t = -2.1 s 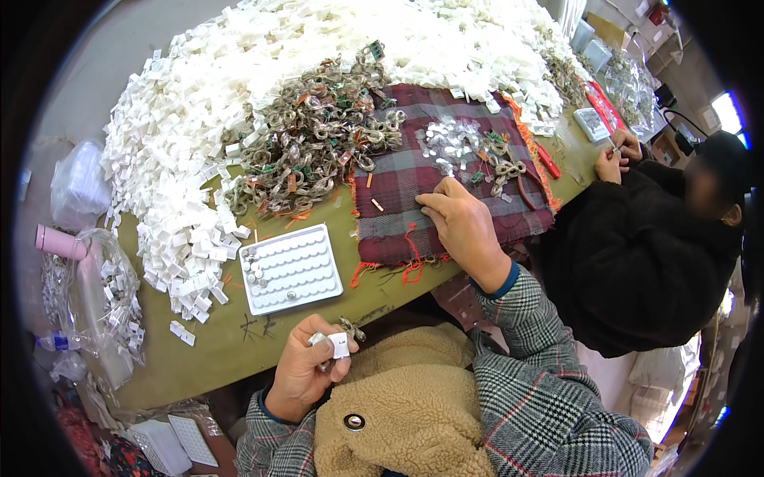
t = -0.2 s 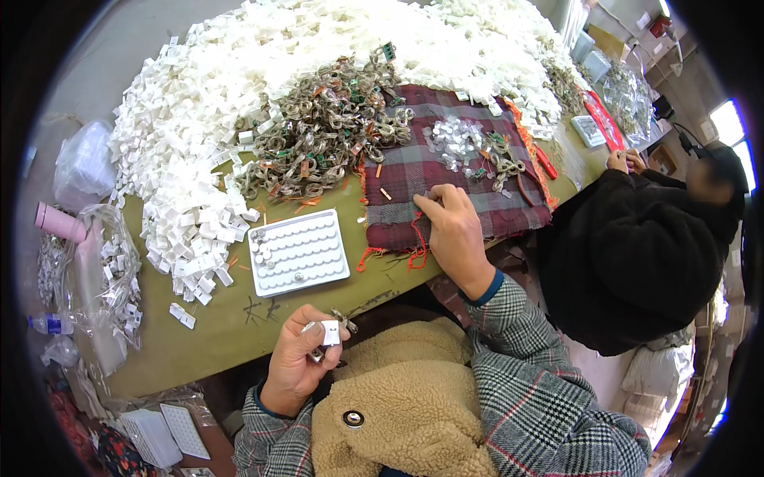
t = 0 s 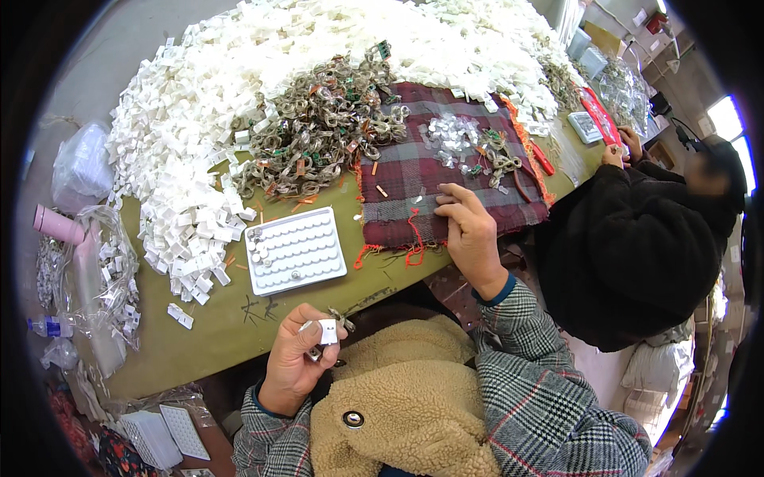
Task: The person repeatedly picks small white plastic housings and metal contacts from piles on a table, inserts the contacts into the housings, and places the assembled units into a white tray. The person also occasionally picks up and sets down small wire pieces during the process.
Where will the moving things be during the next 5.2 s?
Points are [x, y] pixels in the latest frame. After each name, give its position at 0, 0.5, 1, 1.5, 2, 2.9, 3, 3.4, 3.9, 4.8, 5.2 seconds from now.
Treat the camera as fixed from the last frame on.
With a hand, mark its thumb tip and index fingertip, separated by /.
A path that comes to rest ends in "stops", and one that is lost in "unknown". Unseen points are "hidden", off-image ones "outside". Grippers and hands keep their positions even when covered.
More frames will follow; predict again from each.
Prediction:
bunch of white plastic housings with coiled wires: [326, 330] [325, 330] [321, 330] [294, 344] [298, 333] hidden hidden hidden hidden hidden hidden
white hinged plastic housing: [180, 315] [180, 315] [180, 315] [180, 315] [180, 315] [180, 315] [180, 315] [185, 326] [313, 328] [315, 337] [303, 325]
left hand: [312, 322]/[319, 320] [309, 321]/[318, 321] [307, 326]/[315, 316] [278, 338]/[289, 327] [291, 329]/[297, 319] [88, 263]/[79, 259] [136, 285]/[131, 290] [193, 317]/[186, 313] [303, 325]/[304, 315] [314, 346]/[318, 330] [308, 336]/[315, 317]
right hand: [449, 214]/[439, 205] [443, 210]/[441, 202] [421, 237]/[421, 230] [304, 335]/[300, 329] [314, 328]/[306, 323] [344, 309]/[339, 304] [344, 309]/[339, 304] [324, 331]/[316, 320] [341, 322]/[327, 313] [304, 189]/[307, 193] [344, 115]/[341, 118]

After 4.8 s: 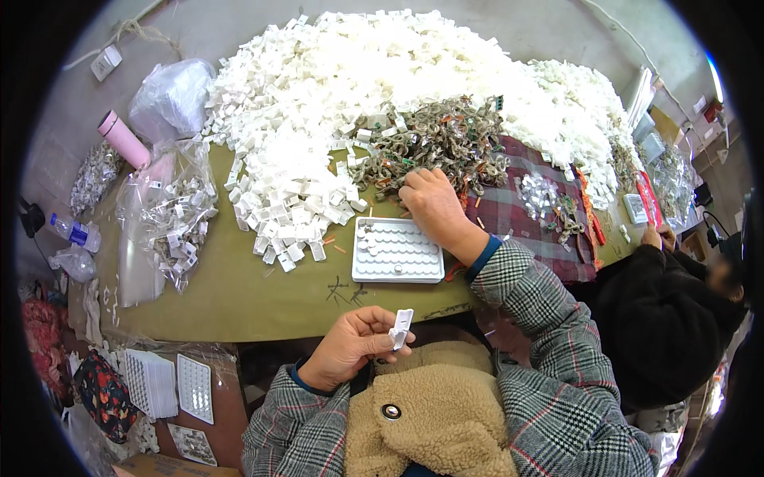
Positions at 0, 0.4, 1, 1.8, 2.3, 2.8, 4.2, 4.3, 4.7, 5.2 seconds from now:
white hinged plastic housing: [400, 328] [391, 316] [363, 291] [365, 294] [360, 311] [359, 317] [350, 295] [347, 290] [342, 283] [364, 302]
coiled wire with small circuit board: hidden [462, 164] [387, 304] [379, 302] [385, 307] [384, 314] [376, 324] [375, 318] [372, 308] [385, 330]
left hand: [393, 337]/[398, 324] [388, 328]/[398, 313] [369, 307]/[369, 289] [364, 305]/[367, 296] [372, 316]/[357, 304] [375, 325]/[359, 312] [347, 307]/[356, 300] [345, 303]/[355, 297] [339, 295]/[351, 289] [357, 312]/[371, 302]
right hand: [409, 200]/[411, 204] [471, 151]/[467, 152] [395, 306]/[393, 299] [398, 317]/[377, 303] [399, 310]/[397, 302] [394, 317]/[394, 309] [389, 249]/[386, 239] [389, 246]/[383, 235] [394, 251]/[386, 242] [382, 319]/[371, 308]

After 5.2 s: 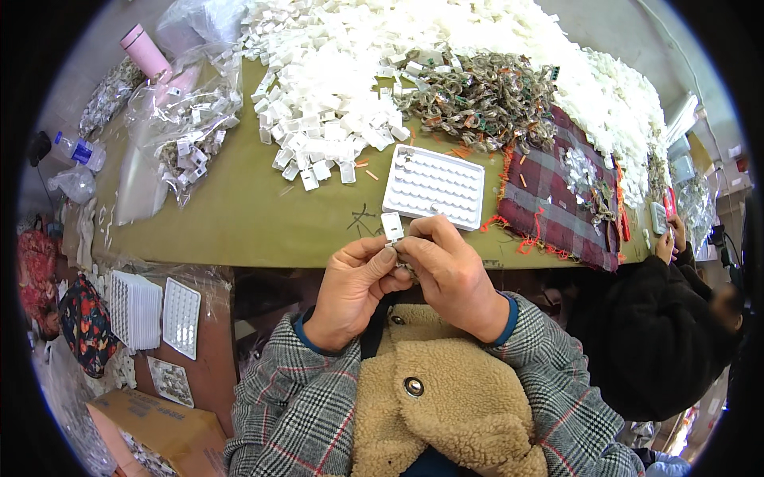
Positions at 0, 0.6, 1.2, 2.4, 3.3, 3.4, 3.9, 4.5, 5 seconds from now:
white hinged plastic housing: [394, 235] [391, 234] [371, 219] [379, 223] [404, 225] [415, 226] [560, 211] [528, 252] [526, 265]
coiled wire with small circuit board: [409, 273] [409, 276] [393, 258] [402, 256] hidden hidden hidden [523, 288] [515, 300]
left hand: [381, 247]/[398, 239] [377, 249]/[395, 241] [367, 224]/[378, 221] [373, 228]/[391, 221] [393, 232]/[409, 225] [401, 227]/[417, 222] [548, 222]/[555, 209] [521, 252]/[525, 256] [516, 266]/[523, 269]
right hand: [411, 258]/[402, 243] [405, 255]/[398, 240] [423, 188]/[413, 164] [410, 229]/[406, 220] [423, 230]/[423, 218] [436, 227]/[436, 214] [554, 200]/[548, 192] [546, 197]/[549, 185] [549, 193]/[551, 191]

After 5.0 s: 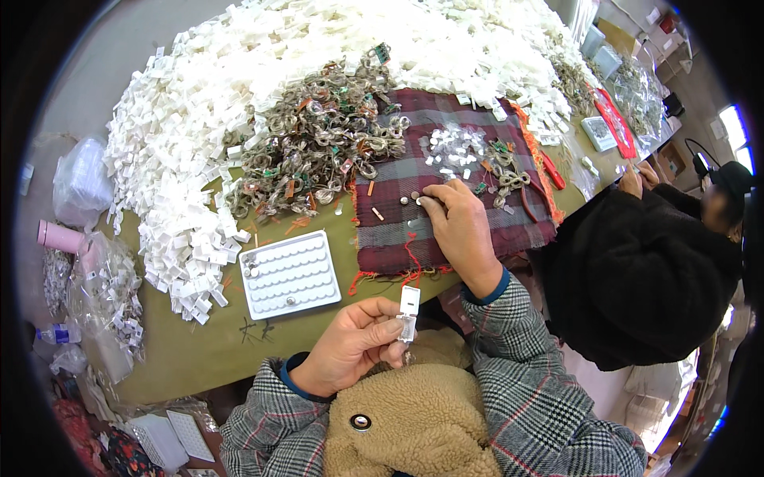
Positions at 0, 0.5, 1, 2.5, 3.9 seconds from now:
white hinged plastic housing: [408, 312] [368, 289] [337, 306] [341, 313] [289, 342]
coiled wire with small circuit board: [406, 355] [396, 326] [363, 340] [368, 346] [321, 380]
silver button cell battery: [414, 194] [404, 200] [340, 318] hidden hidden
left hand: [394, 322]/[408, 316] [356, 301]/[373, 286] [328, 324]/[335, 308] [339, 322]/[348, 311] [291, 355]/[299, 346]
right hand: [426, 200]/[429, 194] [420, 198]/[413, 193] [359, 322]/[353, 316] [419, 210]/[415, 201] [307, 357]/[291, 339]

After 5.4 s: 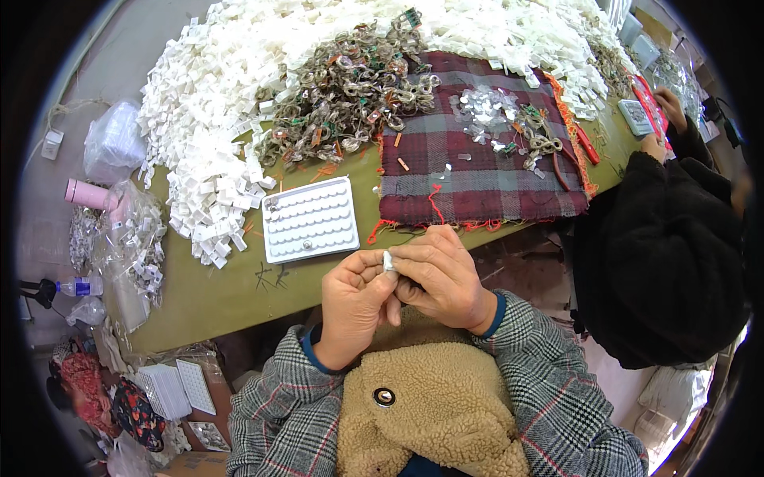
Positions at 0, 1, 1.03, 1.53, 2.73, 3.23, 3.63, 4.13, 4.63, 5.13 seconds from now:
white hinged plastic housing: [388, 262] [391, 284] [392, 284] [334, 287] [271, 284] [256, 299] [244, 293] [295, 322] [305, 301] [299, 308]
white hinged plastic housing: hidden hidden hidden hidden hidden hidden [225, 150] [308, 331] [324, 290] [317, 297]
coiled wire with small circuit board: hidden hidden hidden hidden hidden hidden hidden hidden [384, 106] [383, 45]
left hand: [392, 270]/[398, 259] [376, 277]/[397, 265] [377, 277]/[397, 265] [320, 288]/[339, 266] [261, 279]/[280, 270] [245, 272]/[259, 282] [228, 270]/[248, 266] [309, 326]/[324, 325] [312, 298]/[332, 287] [305, 306]/[325, 294]
right hand: [396, 278]/[398, 261] [455, 180]/[455, 175] [453, 180]/[454, 174] [350, 282]/[346, 275] [305, 201]/[304, 195] [247, 192]/[245, 169] [233, 148]/[225, 145] [321, 330]/[297, 318] [393, 117]/[388, 117] [379, 50]/[375, 42]

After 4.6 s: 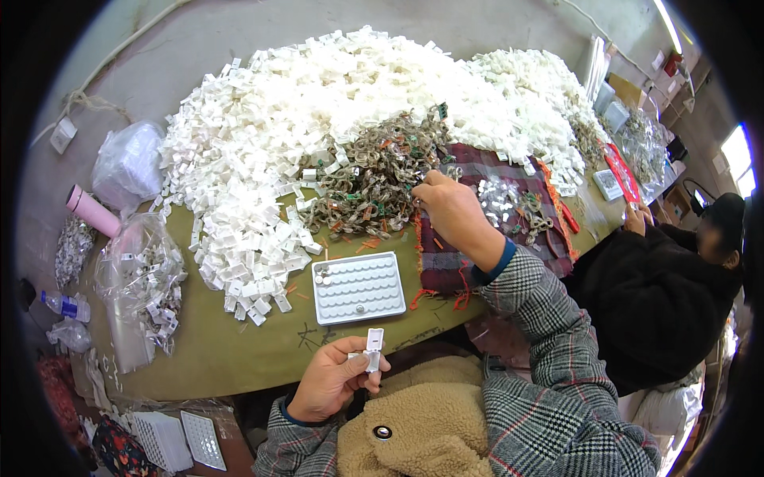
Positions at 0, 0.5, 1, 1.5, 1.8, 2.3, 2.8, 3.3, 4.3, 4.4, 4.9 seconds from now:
white hinged plastic housing: [355, 358] [348, 364] hidden hidden hidden hidden [309, 360] [308, 367] hidden hidden [307, 367]
white hinged plastic housing: [374, 348] [366, 354] [355, 348] [350, 347] [321, 335] [321, 365] [316, 347] [320, 349] [306, 363] [309, 365] [318, 346]
coiled wire with small circuit board: [419, 191] [424, 136] [416, 95] [403, 79] [339, 152] [337, 362] [348, 353] [332, 353] [333, 358] [335, 359] hidden
left hand: [364, 355]/[379, 346] [356, 362]/[372, 352] [344, 356]/[360, 350] [339, 352]/[356, 350] [316, 345]/[329, 329] [331, 367]/[320, 354] [324, 355]/[326, 338] [323, 359]/[327, 347] [323, 365]/[311, 355] [327, 367]/[314, 359] [317, 357]/[324, 340]
right hand: [426, 201]/[421, 201] [421, 141]/[417, 132] [418, 87]/[403, 84] [406, 75]/[394, 74] [344, 145]/[323, 150] [339, 352]/[341, 363] [352, 347]/[351, 350] [340, 359]/[336, 353] [346, 360]/[344, 357] [347, 358]/[344, 354] [352, 351]/[346, 344]

